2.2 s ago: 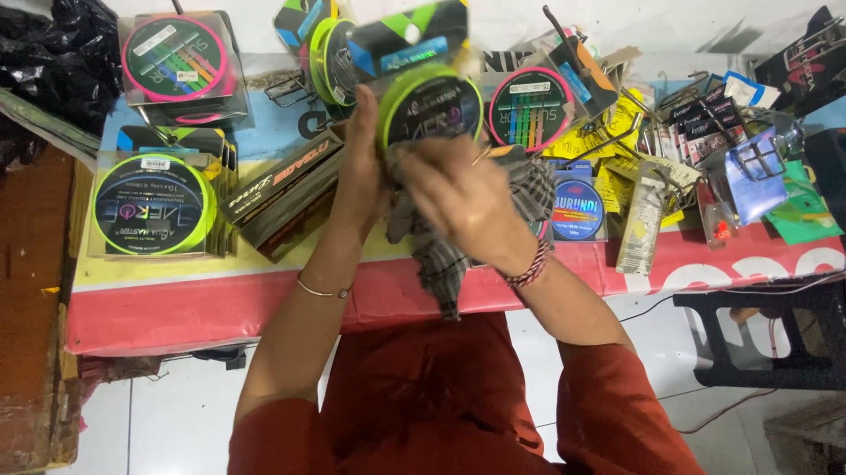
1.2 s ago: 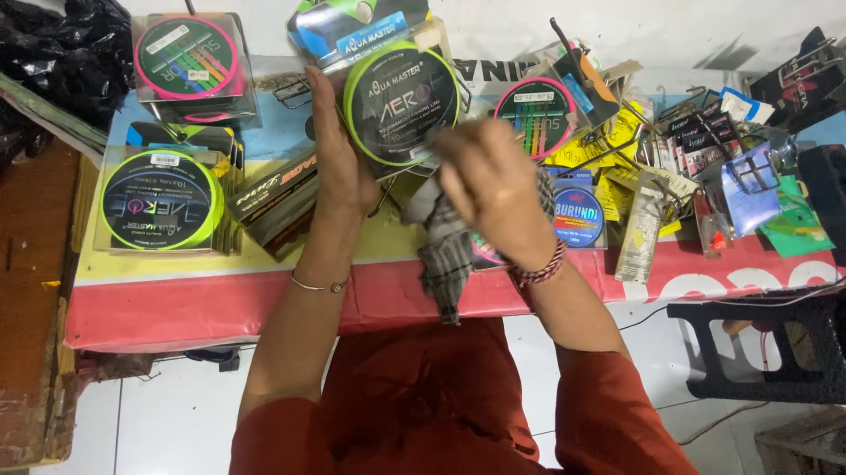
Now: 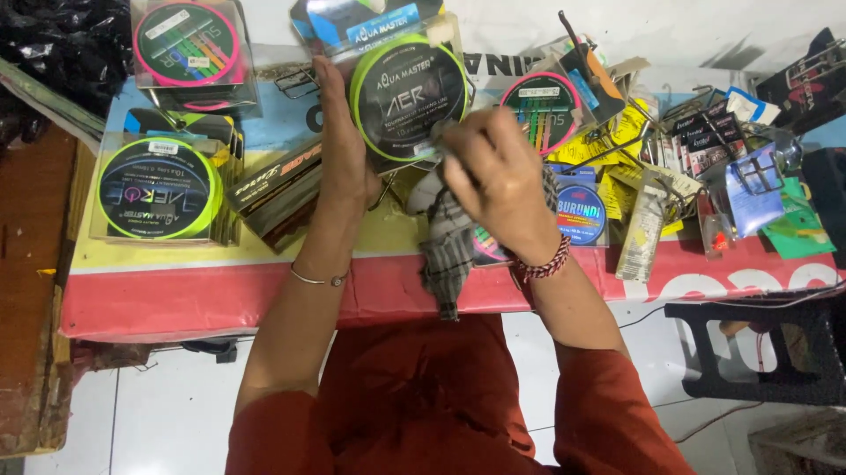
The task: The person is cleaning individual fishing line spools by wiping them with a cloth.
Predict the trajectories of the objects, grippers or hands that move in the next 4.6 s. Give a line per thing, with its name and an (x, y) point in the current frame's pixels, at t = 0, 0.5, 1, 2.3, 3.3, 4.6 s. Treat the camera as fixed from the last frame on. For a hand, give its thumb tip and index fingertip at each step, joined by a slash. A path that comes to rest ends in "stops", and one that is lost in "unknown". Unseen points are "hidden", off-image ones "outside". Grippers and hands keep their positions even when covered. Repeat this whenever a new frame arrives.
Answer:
packaged neon green fishing line spool: (402, 86) (414, 95) (438, 104) (447, 104) (417, 92) (406, 84)
left hand: (309, 73)/(326, 53) (343, 66)/(394, 67) (400, 117)/(366, 68) (405, 111)/(426, 88) (341, 79)/(397, 59) (319, 78)/(363, 44)
right hand: (447, 140)/(449, 137) (461, 140)/(459, 125) (424, 176)/(422, 165) (470, 134)/(470, 120) (454, 146)/(456, 131) (463, 131)/(468, 119)

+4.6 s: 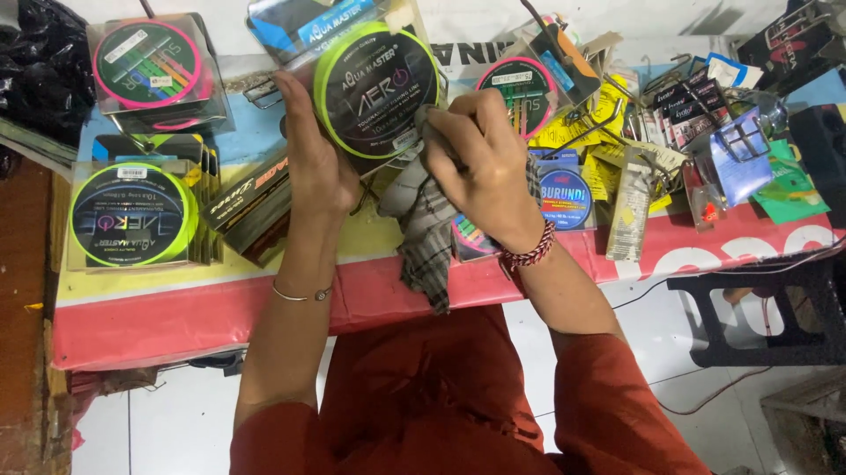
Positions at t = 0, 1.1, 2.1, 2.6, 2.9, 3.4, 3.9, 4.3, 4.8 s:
packaged neon green fishing line spool: (370, 82) (405, 106) (421, 112) (426, 112) (439, 111) (409, 112) (422, 114) (425, 110) (435, 110)
grey plaid cloth: (431, 214) (441, 209) (450, 198) (451, 198) (444, 222) (442, 213) (437, 228) (431, 217) (430, 220)
left hand: (278, 84)/(323, 45) (329, 117)/(366, 88) (361, 124)/(356, 106) (363, 119)/(365, 152) (390, 124)/(401, 149) (366, 144)/(345, 100) (374, 145)/(355, 102) (370, 129)/(401, 101) (384, 119)/(379, 88)
right hand: (430, 125)/(433, 112) (450, 122)/(452, 103) (476, 111)/(482, 91) (480, 106)/(486, 91) (428, 169)/(425, 143) (438, 140)/(437, 120) (419, 171)/(415, 146) (435, 140)/(437, 121) (427, 152)/(423, 134)

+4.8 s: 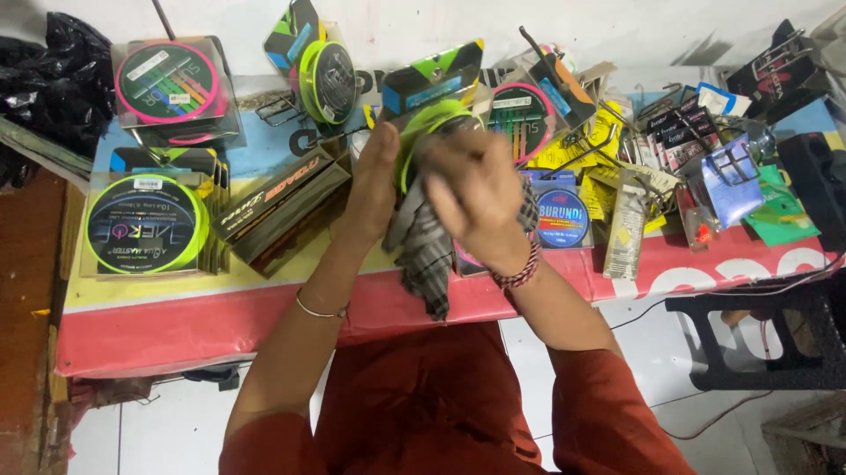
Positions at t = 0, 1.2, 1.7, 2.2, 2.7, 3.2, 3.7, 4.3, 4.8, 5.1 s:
packaged neon green fishing line spool: (439, 128) (393, 119) (387, 114) (401, 136) (410, 144) (404, 142) (393, 121) (428, 138) (437, 144) (431, 146)
grey plaid cloth: (434, 231) (438, 233) (438, 236) (461, 207) (471, 207) (471, 205) (467, 188) (449, 203) (455, 207) (456, 205)
left hand: (390, 135)/(385, 106) (350, 134)/(379, 136) (315, 99)/(356, 89) (385, 121)/(379, 104) (397, 134)/(394, 112) (390, 133)/(382, 112) (396, 119)/(356, 75) (442, 165)/(427, 113) (451, 170)/(439, 121) (450, 173)/(423, 118)
right hand: (431, 165)/(429, 149) (418, 170)/(412, 154) (408, 187)/(398, 174) (480, 123)/(477, 111) (491, 116)/(491, 107) (495, 113)/(487, 104) (492, 117)/(490, 96) (469, 144)/(468, 124) (469, 146)/(469, 132) (473, 137)/(468, 127)

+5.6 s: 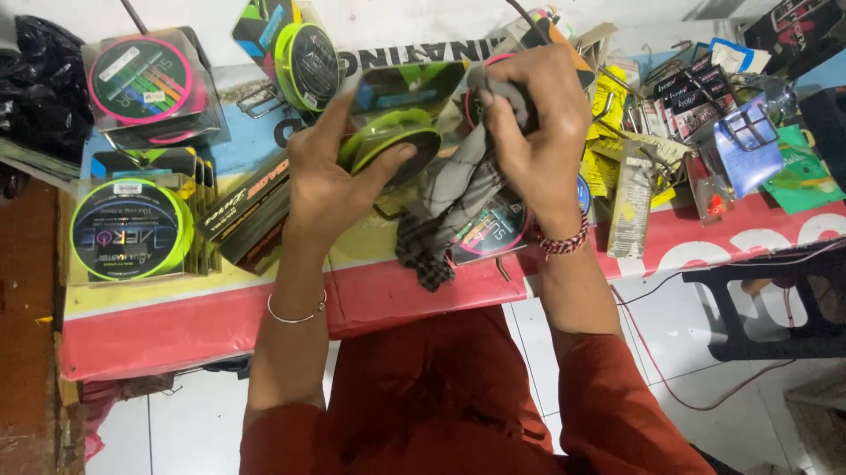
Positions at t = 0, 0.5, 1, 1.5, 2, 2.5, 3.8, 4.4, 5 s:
packaged neon green fishing line spool: (395, 129) (403, 134) (390, 205) (372, 199) (356, 167) (377, 118) (393, 91) (377, 90) (355, 78)
grey plaid cloth: (459, 187) (450, 194) (451, 213) (443, 209) (444, 213) (443, 189) (424, 213) (418, 192) (415, 189)
left hand: (408, 144)/(369, 77) (416, 147)/(390, 102) (410, 198)/(413, 138) (386, 186)/(367, 118) (358, 151)/(353, 111) (379, 120)/(345, 65) (333, 106)/(340, 71) (311, 103)/(339, 96) (265, 94)/(322, 47)
right hand: (493, 80)/(489, 87) (467, 105)/(461, 101) (416, 146)/(403, 129) (407, 175)/(406, 148) (442, 173)/(437, 167) (462, 113)/(455, 94) (404, 144)/(390, 104) (438, 102)/(433, 66) (435, 104)/(427, 71)

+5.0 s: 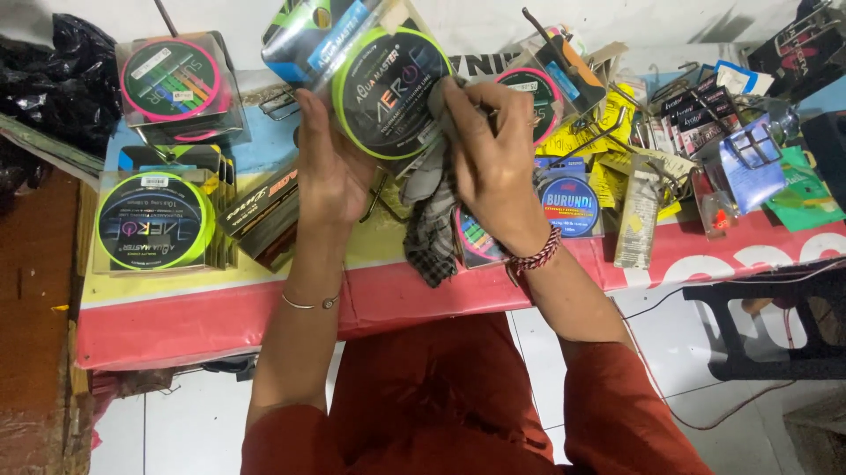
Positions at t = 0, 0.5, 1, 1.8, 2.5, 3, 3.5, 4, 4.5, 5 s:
packaged neon green fishing line spool: (383, 83) (409, 95) (432, 110) (416, 164) (405, 208) (379, 142) (387, 145) (398, 197) (400, 193) (364, 150)
grey plaid cloth: (436, 191) (441, 190) (450, 187) (461, 186) (461, 199) (475, 178) (460, 196) stops
left hand: (300, 95)/(353, 54) (357, 120)/(376, 124) (391, 141)/(404, 103) (422, 167)/(414, 128) (420, 194)/(412, 178) (373, 137)/(362, 83) (387, 136)/(379, 85) (412, 172)/(416, 147) (410, 175)/(418, 149) (347, 114)/(348, 105)
right hand: (458, 111)/(455, 79) (476, 114)/(471, 76) (486, 126)/(494, 101) (468, 123)/(457, 103) (434, 163)/(421, 131) (510, 115)/(494, 93) (468, 121)/(450, 113) (427, 160)/(410, 129) (463, 144)/(440, 124) (493, 134)/(459, 127)

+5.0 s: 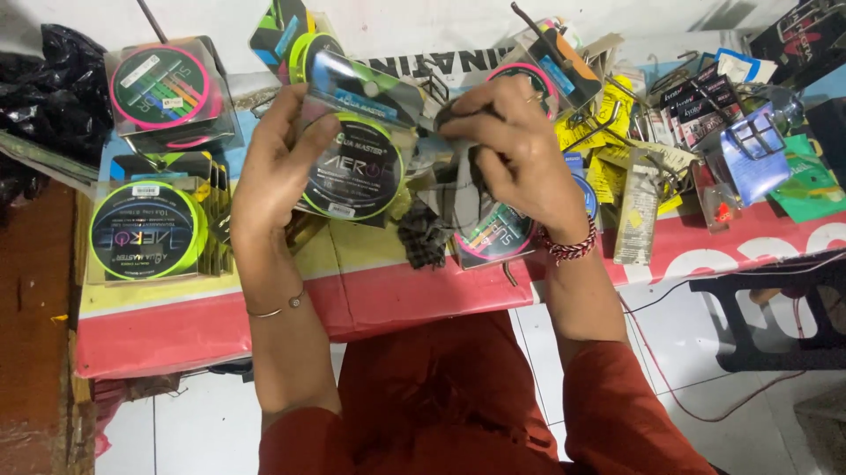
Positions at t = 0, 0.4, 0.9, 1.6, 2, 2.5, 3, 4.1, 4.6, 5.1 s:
packaged neon green fishing line spool: (353, 153) (378, 174) (402, 141) (412, 122) (402, 107) (424, 123) (427, 123) (367, 141) (344, 123) (342, 107)
grey plaid cloth: (453, 195) (447, 202) (438, 200) (436, 187) (439, 182) (442, 189) (450, 179) (439, 211) (429, 219) (434, 220)
left hand: (334, 118)/(334, 109) (377, 142)/(382, 113) (396, 129)/(380, 94) (407, 159)/(370, 74) (401, 161)/(361, 74) (400, 160)/(415, 97) (398, 156)/(415, 106) (345, 117)/(349, 72) (312, 88)/(320, 52) (296, 84)/(317, 58)
right hand: (482, 133)/(447, 128) (444, 151)/(418, 148) (461, 137)/(431, 118) (468, 120)/(459, 91) (481, 112)/(470, 85) (481, 126)/(456, 109) (516, 101)/(478, 85) (445, 153)/(428, 137) (431, 164)/(407, 150) (436, 164)/(422, 148)

